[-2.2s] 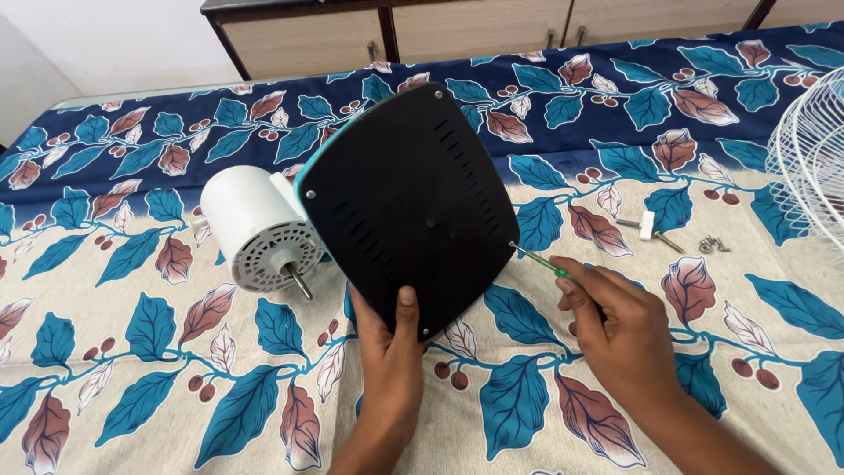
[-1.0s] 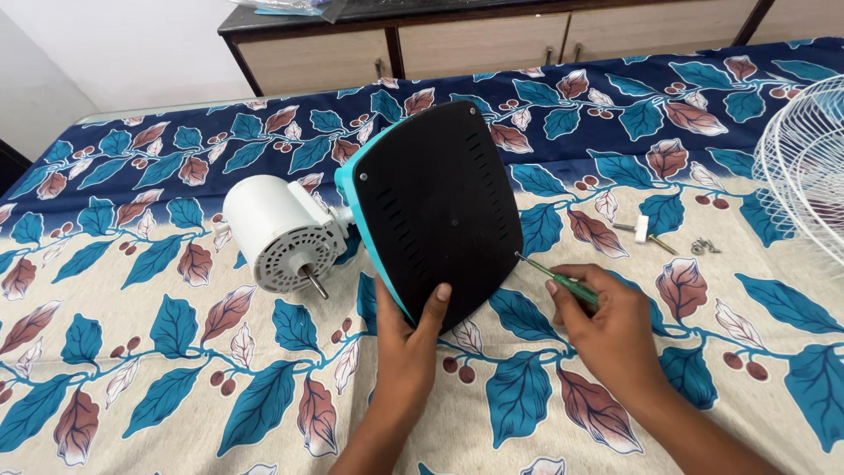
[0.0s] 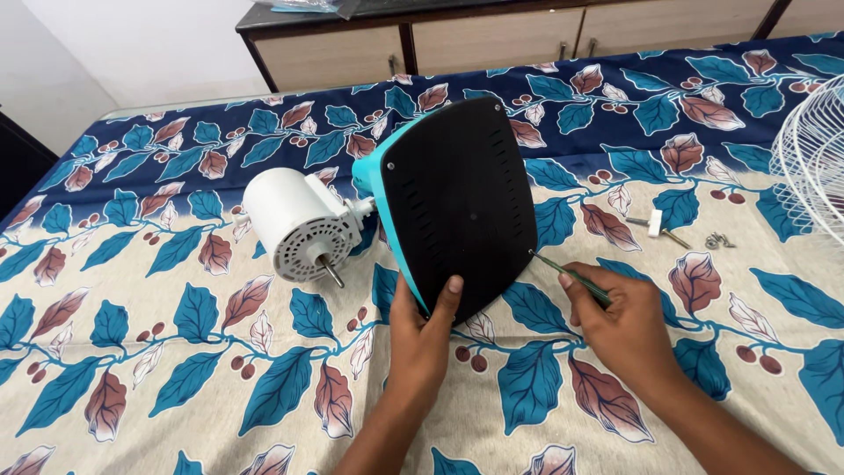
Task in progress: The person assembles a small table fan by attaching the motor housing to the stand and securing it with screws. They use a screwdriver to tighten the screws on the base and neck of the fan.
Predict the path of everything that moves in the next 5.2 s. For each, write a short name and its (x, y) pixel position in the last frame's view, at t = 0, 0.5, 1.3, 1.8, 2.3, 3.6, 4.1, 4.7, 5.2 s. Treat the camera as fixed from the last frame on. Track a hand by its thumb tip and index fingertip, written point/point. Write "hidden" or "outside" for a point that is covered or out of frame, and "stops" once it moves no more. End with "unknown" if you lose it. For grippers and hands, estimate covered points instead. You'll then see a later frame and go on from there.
teal fan stand with black underside: (451, 208) (456, 210) (488, 217) (487, 218) (494, 222) (554, 170) (579, 205) (549, 328) (486, 323)
white fan motor housing: (299, 224) (299, 224) (299, 224) (299, 224) (299, 224) (313, 224) (311, 210) outside outside
green screwdriver: (575, 280) (579, 280) (600, 275) (596, 268) (566, 224) hidden hidden (466, 107) (529, 156)
left hand: (459, 277)/(436, 259) (465, 282)/(438, 257) (439, 284)/(453, 252) (415, 284)/(412, 266) (288, 235)/(279, 223) (296, 199)/(254, 217) (324, 203)/(210, 183) unknown
right hand: (564, 283)/(559, 273) (563, 281)/(558, 280) (575, 274)/(567, 246) (577, 277)/(568, 260) (563, 278)/(543, 253) (439, 204)/(428, 153) (446, 201)/(435, 144) (467, 267)/(449, 157) (467, 254)/(494, 180)

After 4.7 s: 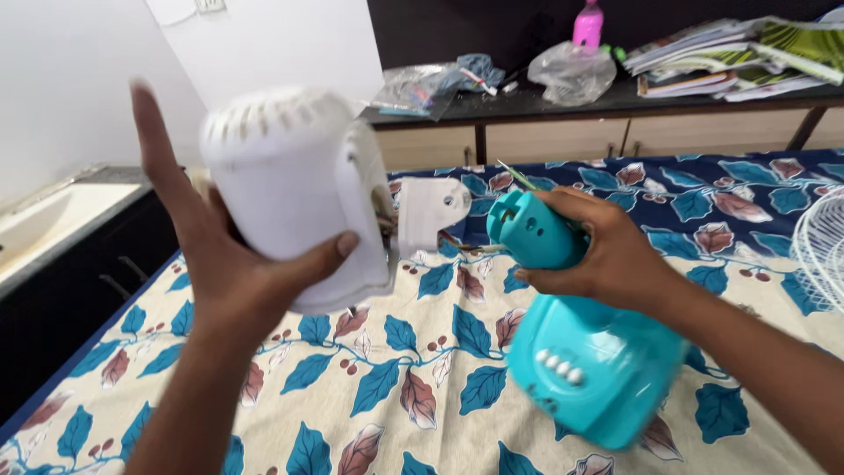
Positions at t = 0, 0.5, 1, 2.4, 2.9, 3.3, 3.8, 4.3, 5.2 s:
teal fan stand with black underside: (580, 330) (538, 339) (546, 342) (564, 344) (572, 344) (569, 343) (573, 340) (573, 338) (584, 322)
white fan motor housing: (301, 198) (528, 77) (611, 115) (616, 117) (644, 127) (626, 127) (622, 139) (621, 145) (599, 162)
green screwdriver: (527, 185) (582, 220) (633, 204) (639, 205) (661, 211) (651, 212) (656, 218) (658, 225) (815, 321)
left hand: (361, 243)/(146, 102) (508, 154)/outside (555, 190)/outside (574, 174)/outside (580, 196)/outside (565, 197)/(657, 41) (556, 205)/(662, 60) (551, 211)/(662, 58) (542, 242)/(601, 91)
right hand: (524, 283)/(515, 213) (523, 283)/(544, 234) (559, 211)/(560, 203) (552, 213)/(563, 218) (558, 224)/(563, 185) (561, 221)/(569, 188) (554, 231)/(560, 190) (553, 237)/(559, 196) (717, 303)/(720, 298)

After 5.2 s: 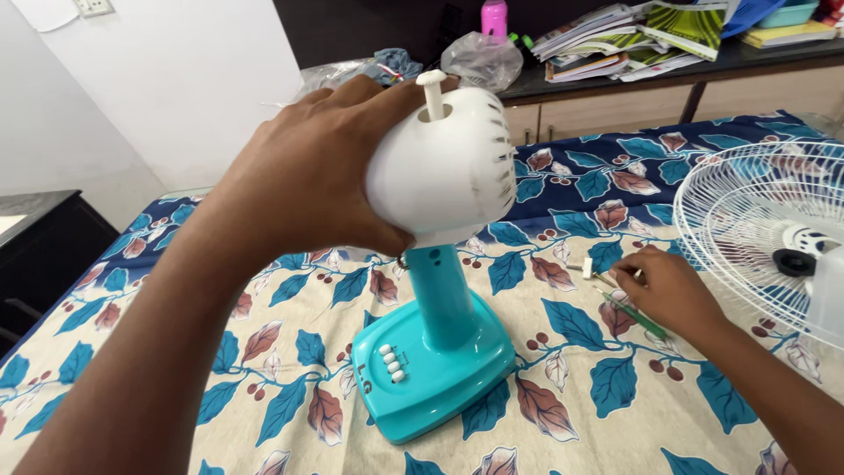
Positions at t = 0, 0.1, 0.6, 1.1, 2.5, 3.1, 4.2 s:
teal fan stand with black underside: (438, 343) (438, 343) (438, 343) (438, 343) (438, 343) (438, 343) (452, 309)
white fan motor housing: (429, 169) (430, 165) (427, 164) (417, 139) (405, 131) (386, 121) (383, 94)
long metal bolt: (607, 280) (603, 274) (570, 258) (450, 229) hidden hidden (404, 221)
left hand: (399, 253)/(428, 94) (401, 247)/(427, 93) (398, 247)/(424, 81) (377, 209)/(418, 69) (364, 208)/(414, 56) (353, 191)/(388, 66) (372, 153)/(367, 26)
right hand: (611, 280)/(615, 274) (602, 276)/(609, 270) (566, 267)/(568, 249) (466, 233)/(463, 217) (462, 460)/(457, 446) (441, 296)/(446, 291) (398, 227)/(405, 211)

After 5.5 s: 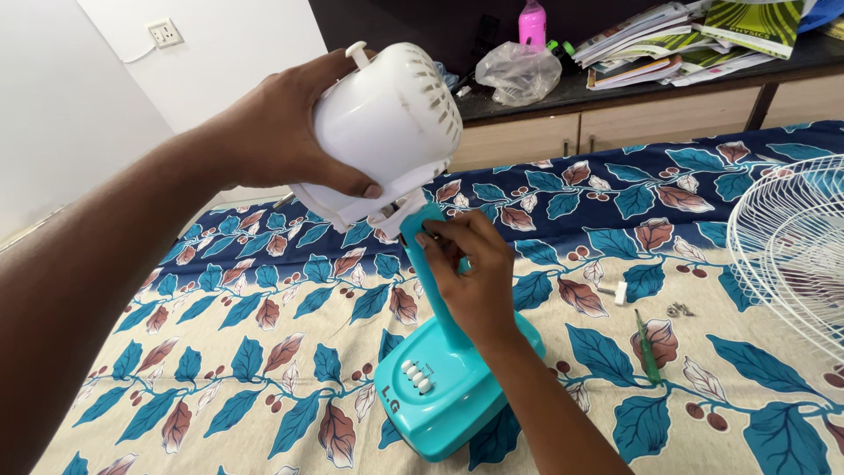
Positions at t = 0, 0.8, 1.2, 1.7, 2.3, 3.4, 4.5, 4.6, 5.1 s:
teal fan stand with black underside: (448, 346) (448, 345) (449, 346) (447, 347) (446, 350) (459, 353) (457, 362) stops
white fan motor housing: (380, 132) (379, 132) (380, 135) (390, 137) (417, 136) (467, 149) (394, 232) (392, 234) (374, 239)
left hand: (364, 197)/(368, 70) (362, 198)/(367, 71) (364, 202)/(368, 78) (369, 203)/(376, 68) (388, 203)/(410, 64) (440, 225)/(460, 67) (418, 313)/(321, 187) (423, 307)/(315, 191) (449, 356)/(367, 344)
right hand: (421, 238)/(425, 225) (434, 235)/(431, 224) (433, 232)/(430, 218) (429, 232)/(418, 228) (423, 244)/(420, 225) (466, 256)/(456, 235) (676, 327)/(681, 302) (672, 324)/(676, 300) (675, 323)/(679, 311)

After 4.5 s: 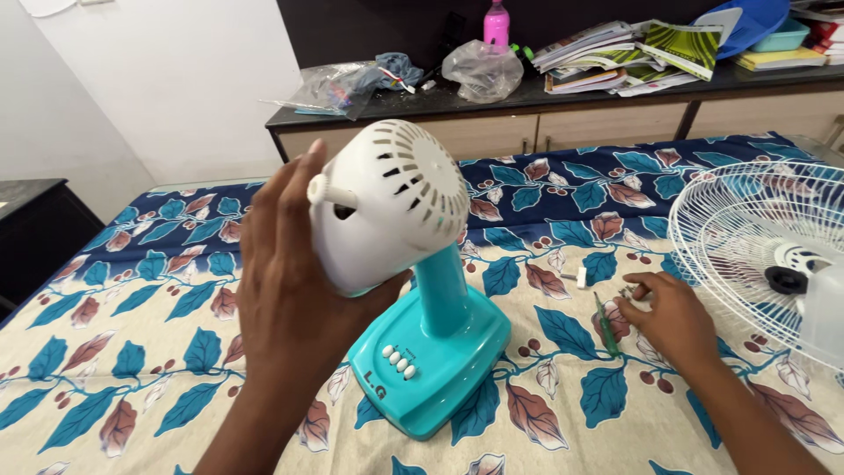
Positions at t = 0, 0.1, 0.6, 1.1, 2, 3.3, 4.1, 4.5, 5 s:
teal fan stand with black underside: (435, 336) (435, 336) (435, 336) (418, 347) (424, 296) (414, 309) (434, 298) (446, 311) (442, 309)
white fan motor housing: (380, 205) (379, 206) (360, 211) (360, 221) (401, 151) (348, 160) (408, 116) (455, 133) (450, 131)
small metal nut: (626, 292) (626, 292) (622, 298) (620, 302) (621, 297) hidden (462, 238) (453, 232) (449, 230)
left hand: (403, 285)/(314, 152) (408, 279)/(308, 155) (430, 327)/(356, 313) (478, 245)/(400, 244) (504, 269)/(488, 241) (460, 274)/(409, 232) (446, 256)/(436, 217) (458, 277)/(455, 246) (457, 256)/(414, 220)
right hand: (623, 305)/(627, 282) (620, 301)/(623, 280) (622, 301)/(625, 290) (619, 304)/(629, 298) (619, 299)/(630, 296) (453, 229)/(454, 223) (464, 243)/(467, 231) (456, 239)/(454, 224) (455, 238)/(452, 224)

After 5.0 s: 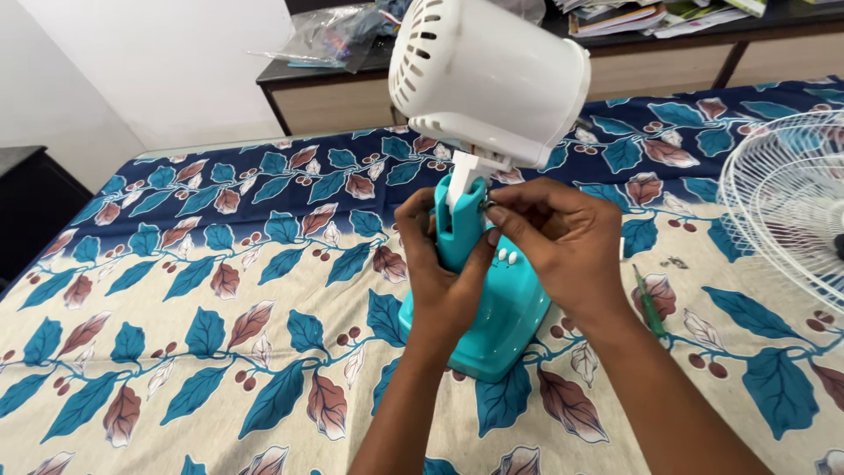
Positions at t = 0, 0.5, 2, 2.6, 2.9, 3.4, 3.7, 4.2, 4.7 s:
right hand: (495, 213)/(492, 195) (499, 215)/(496, 194) (495, 450)/(493, 442) (503, 463)/(503, 459) (520, 309)/(514, 289) (492, 222)/(488, 198) (484, 218)/(486, 189) stops

